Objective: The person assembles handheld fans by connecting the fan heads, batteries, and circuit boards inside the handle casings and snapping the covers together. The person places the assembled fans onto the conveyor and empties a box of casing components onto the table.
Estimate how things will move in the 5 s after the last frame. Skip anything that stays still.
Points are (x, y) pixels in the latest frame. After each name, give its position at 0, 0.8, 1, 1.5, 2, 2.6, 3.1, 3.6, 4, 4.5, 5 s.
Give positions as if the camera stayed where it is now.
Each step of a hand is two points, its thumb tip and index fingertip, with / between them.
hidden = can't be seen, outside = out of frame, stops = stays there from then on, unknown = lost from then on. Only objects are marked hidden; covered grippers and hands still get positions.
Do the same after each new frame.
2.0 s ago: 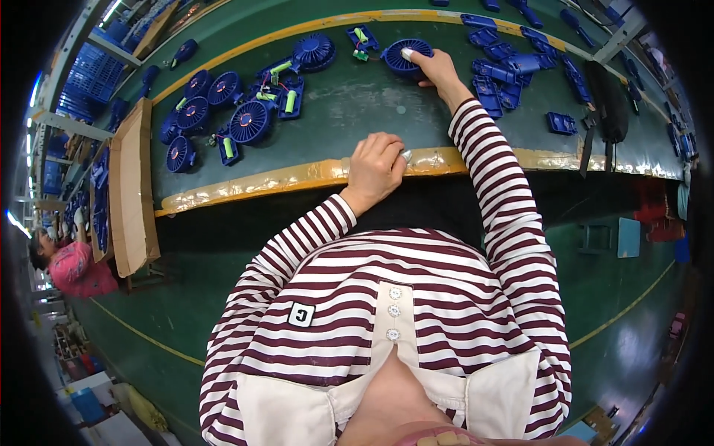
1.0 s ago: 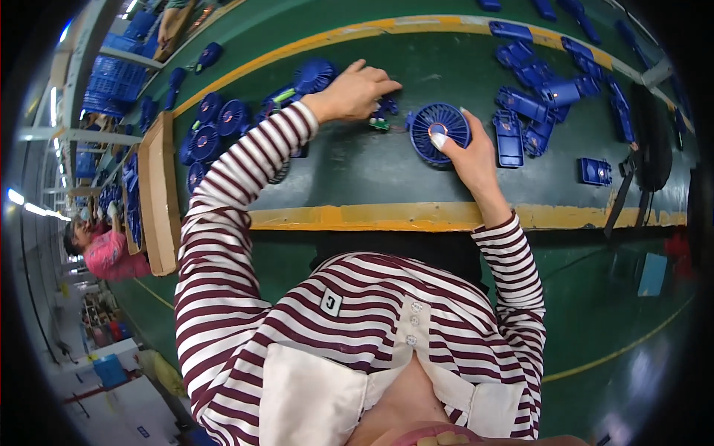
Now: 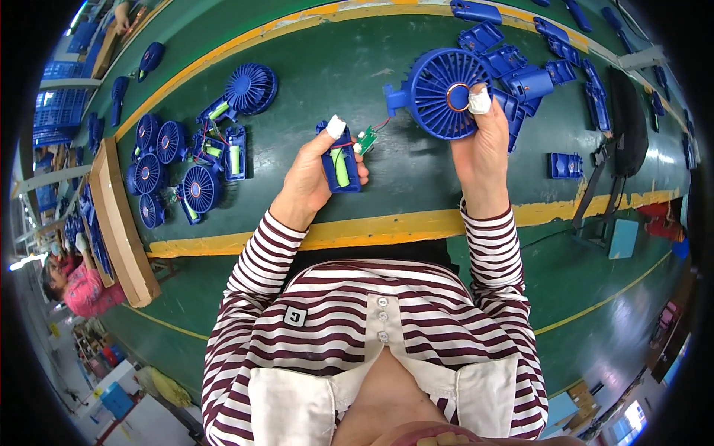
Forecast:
blue handheld fan: (444, 96) (350, 120) (353, 116) (330, 97) (344, 103) (327, 110) (336, 112) (331, 107) (332, 109) stops
left hand: (327, 126)/(353, 139) (339, 168)/(351, 153) (351, 142)/(357, 146) (334, 114)/(347, 127) (346, 144)/(357, 151) (325, 132)/(342, 128) (330, 134)/(344, 137) (322, 120)/(352, 121) (324, 122)/(350, 126) (330, 128)/(349, 128) (339, 141)/(352, 142)
right hand: (478, 93)/(467, 80) (356, 75)/(351, 78) (353, 73)/(351, 77) (365, 162)/(370, 143) (349, 143)/(342, 128) (353, 165)/(346, 157) (362, 156)/(354, 149) (364, 126)/(352, 119) (366, 133)/(354, 126) (374, 142)/(352, 129) (369, 148)/(351, 137)

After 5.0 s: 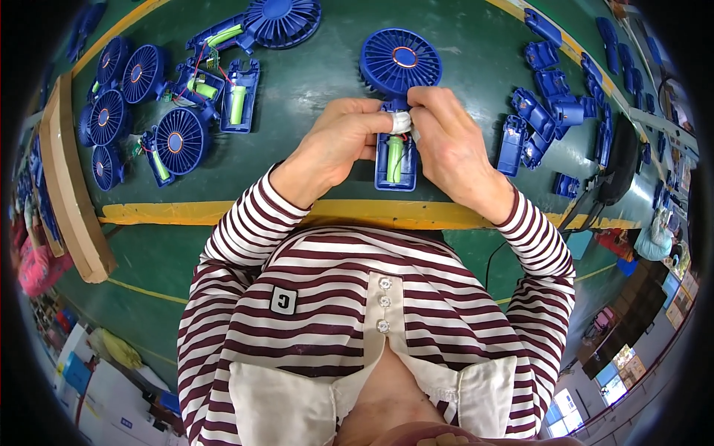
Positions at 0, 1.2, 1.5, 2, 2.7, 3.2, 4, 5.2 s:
blue handheld fan: (399, 80) (376, 65) (373, 63) (387, 70) (389, 110) (377, 73) (389, 101) (399, 102)
blue handle cover: (512, 145) (512, 145) (512, 145) (512, 145) (512, 145) (512, 145) (434, 130) (436, 183)
blue fan with open handle: hidden hidden hidden outside outside (247, 25) (264, 79) (264, 79)
left hand: (396, 114)/(405, 118) (390, 100)/(395, 93) (390, 103)/(396, 89) (396, 100)/(404, 101) (394, 142)/(402, 144) (360, 101)/(366, 94) (393, 134)/(402, 132) (385, 112)/(409, 128)
right hand: (427, 132)/(416, 116) (415, 121)/(422, 95) (394, 121)/(408, 93) (413, 113)/(431, 81) outside (265, 67)/outside (450, 146)/(455, 121) (431, 212)/(458, 169)

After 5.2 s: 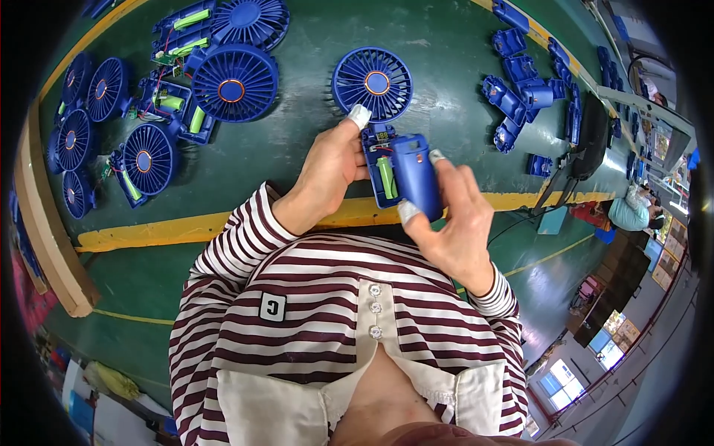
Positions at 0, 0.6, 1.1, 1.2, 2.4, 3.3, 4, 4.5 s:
blue handheld fan: (374, 98) (375, 101) (375, 100) (376, 100) (375, 105) (371, 96) (375, 81) (507, 15)
blue handle cover: (416, 176) (390, 164) (386, 164) (386, 165) (394, 166) (400, 159) (391, 143) (514, 60)
left hand: (360, 109)/(384, 123) (353, 106)/(384, 123) (372, 115)/(387, 128) (380, 123)/(389, 133) (392, 157)/(396, 130) (402, 133)/(409, 124) (393, 132)/(399, 110) (356, 141)/(362, 116)
right hand: (414, 206)/(437, 161) (391, 189)/(411, 147) (384, 192)/(405, 156) (384, 190)/(403, 151) (375, 175)/(374, 159) (382, 168)/(385, 160) (381, 152)/(376, 140) (489, 70)/(492, 64)

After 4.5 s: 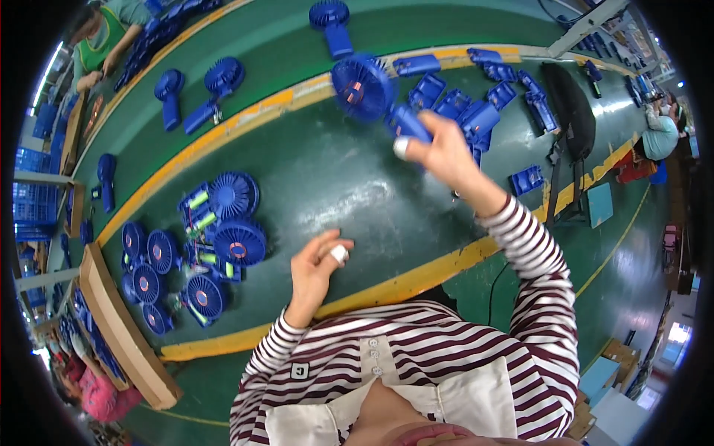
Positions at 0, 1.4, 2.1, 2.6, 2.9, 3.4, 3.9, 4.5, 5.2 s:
blue handheld fan: (374, 98) (172, 98) hidden hidden hidden hidden hidden hidden hidden
blue handle cover: (409, 126) (179, 111) hidden hidden hidden hidden hidden hidden hidden
blue fan with open handle: (221, 81) (270, 66) (309, 193) (311, 203) (339, 179) (369, 188) (344, 203) (298, 202) (316, 206)
left hand: (339, 252)/(338, 231) (351, 250)/(351, 235) (325, 265)/(370, 267) (372, 291)/(370, 278) (359, 269)/(376, 249) (349, 240)/(352, 222) (346, 235)/(356, 227) (309, 219)/(323, 222) (333, 244)/(344, 247)
right hand: (403, 146)/(409, 135) (257, 81)/(286, 42) (346, 171)/(297, 168) (327, 184)/(309, 182) (362, 181)/(349, 170) (392, 199)/(376, 190) (359, 211)/(352, 191) (353, 250)/(349, 237) (336, 252)/(324, 243)

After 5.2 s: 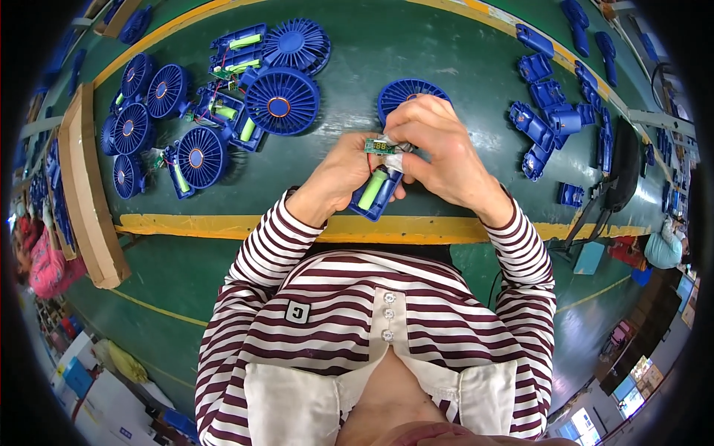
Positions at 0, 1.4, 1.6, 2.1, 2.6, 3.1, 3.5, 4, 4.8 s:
blue fan with open handle: (404, 98) (423, 116) (425, 117) (419, 115) (420, 117) (417, 123) (418, 122) (422, 123) (384, 96)
left hand: (395, 150)/(405, 159) (402, 122)/(429, 134) (405, 125)/(432, 137) (401, 126)/(427, 137) (406, 131)/(420, 141) (412, 161)/(420, 164) (413, 155)/(421, 159) (420, 150)/(426, 155) (417, 136)/(420, 116)
right hand: (402, 159)/(396, 142) (447, 153)/(444, 145) (453, 148)/(448, 144) (447, 153)/(445, 144) (445, 168)/(438, 152) (437, 179)/(437, 169) (435, 169)/(435, 162) (442, 165)/(444, 162) (412, 146)/(416, 117)

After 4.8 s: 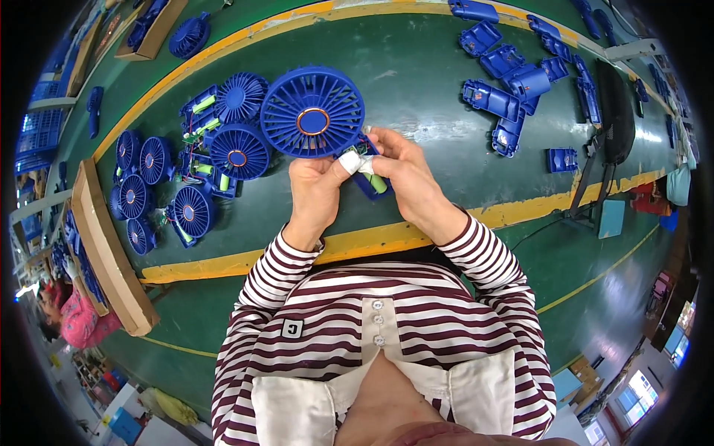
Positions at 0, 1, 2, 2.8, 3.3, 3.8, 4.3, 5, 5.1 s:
blue fan with open handle: (321, 125) (342, 154) (338, 150) (328, 153) (335, 172) (347, 170) (331, 175) (318, 172) (319, 171)
cardboard box of blue casings: (151, 27) (151, 27) (151, 27) outside (330, 31) (352, 40) (349, 49) (577, 74) (590, 79)
left hand: (355, 153)/(357, 133) (348, 184)/(361, 180) (349, 182)/(358, 174) (339, 187)/(348, 181) (339, 205)/(348, 196) (348, 208)/(349, 203) (332, 211)/(341, 198) (322, 207)/(330, 197) (322, 207)/(330, 198)
right hand: (362, 162)/(367, 131) (256, 2)/outside (158, 132)/(158, 120) (233, 24)/(234, 22) outside outside (431, 3)/(432, 16) (620, 120)/(613, 110) (633, 128)/(628, 117)

